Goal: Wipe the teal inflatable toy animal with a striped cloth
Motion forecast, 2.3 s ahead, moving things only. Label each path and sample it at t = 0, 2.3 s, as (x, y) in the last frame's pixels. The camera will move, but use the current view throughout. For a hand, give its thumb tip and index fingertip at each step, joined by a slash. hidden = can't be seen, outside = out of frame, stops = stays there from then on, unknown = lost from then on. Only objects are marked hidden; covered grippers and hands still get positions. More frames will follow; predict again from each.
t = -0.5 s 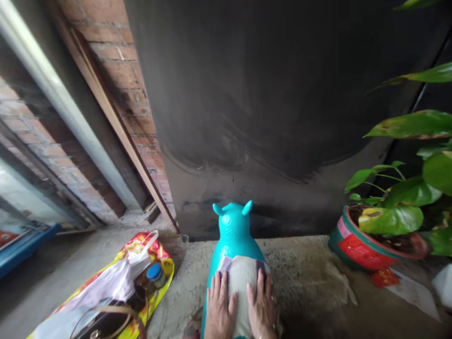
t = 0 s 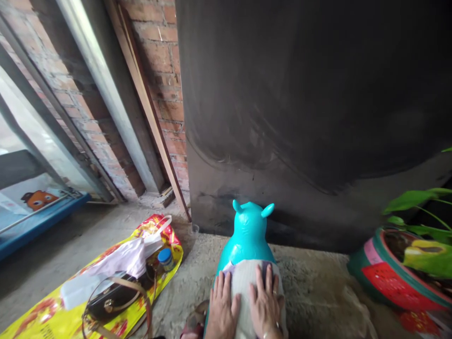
white and purple striped cloth: (246, 295) (234, 265)
left hand: (234, 295)/(228, 276) (220, 281)/(219, 274)
right hand: (253, 285)/(258, 268) (225, 274)/(221, 256)

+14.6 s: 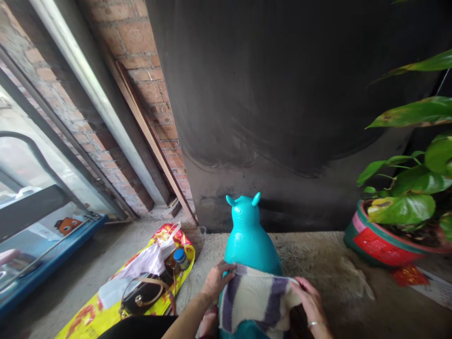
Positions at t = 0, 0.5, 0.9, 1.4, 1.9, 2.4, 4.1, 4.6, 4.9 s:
white and purple striped cloth: (256, 299) (255, 299) (253, 278) (250, 255) (247, 264) (249, 255) (248, 263) (247, 255) (248, 277)
left hand: (235, 274)/(237, 269) (234, 268)/(237, 270) (224, 238)/(225, 244) (215, 271)/(216, 274) (239, 260)/(235, 248) (244, 245)/(237, 235) (240, 265)/(235, 253) (236, 247)/(232, 240) (239, 277)/(233, 265)
right hand: (293, 282)/(292, 281) (292, 281)/(291, 282) (285, 248)/(283, 250) (283, 278)/(282, 280) (258, 253)/(262, 241) (252, 243)/(255, 231) unknown

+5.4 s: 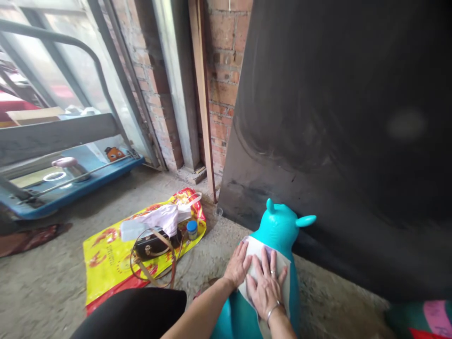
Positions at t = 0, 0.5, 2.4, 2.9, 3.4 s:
white and purple striped cloth: (261, 273) (253, 299) (254, 304) (259, 283) (256, 301)
left hand: (251, 256)/(246, 244) (243, 292)/(238, 273) (237, 310)/(234, 288) (248, 275)/(242, 258) (245, 309)/(241, 282)
right hand: (252, 275)/(253, 256) (241, 319)/(245, 293) unknown

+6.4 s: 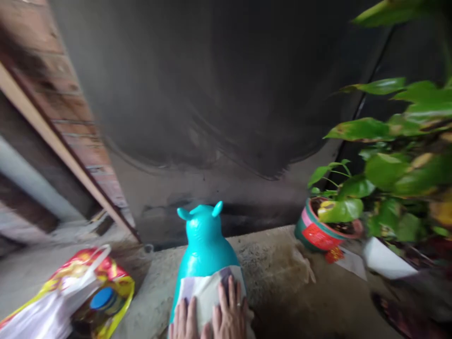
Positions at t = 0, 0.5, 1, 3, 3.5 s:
white and purple striped cloth: (208, 301) (205, 285) (207, 300) (203, 302) (201, 288)
right hand: (214, 305)/(219, 285) (212, 282)/(214, 264) (206, 315)/(208, 293) unknown

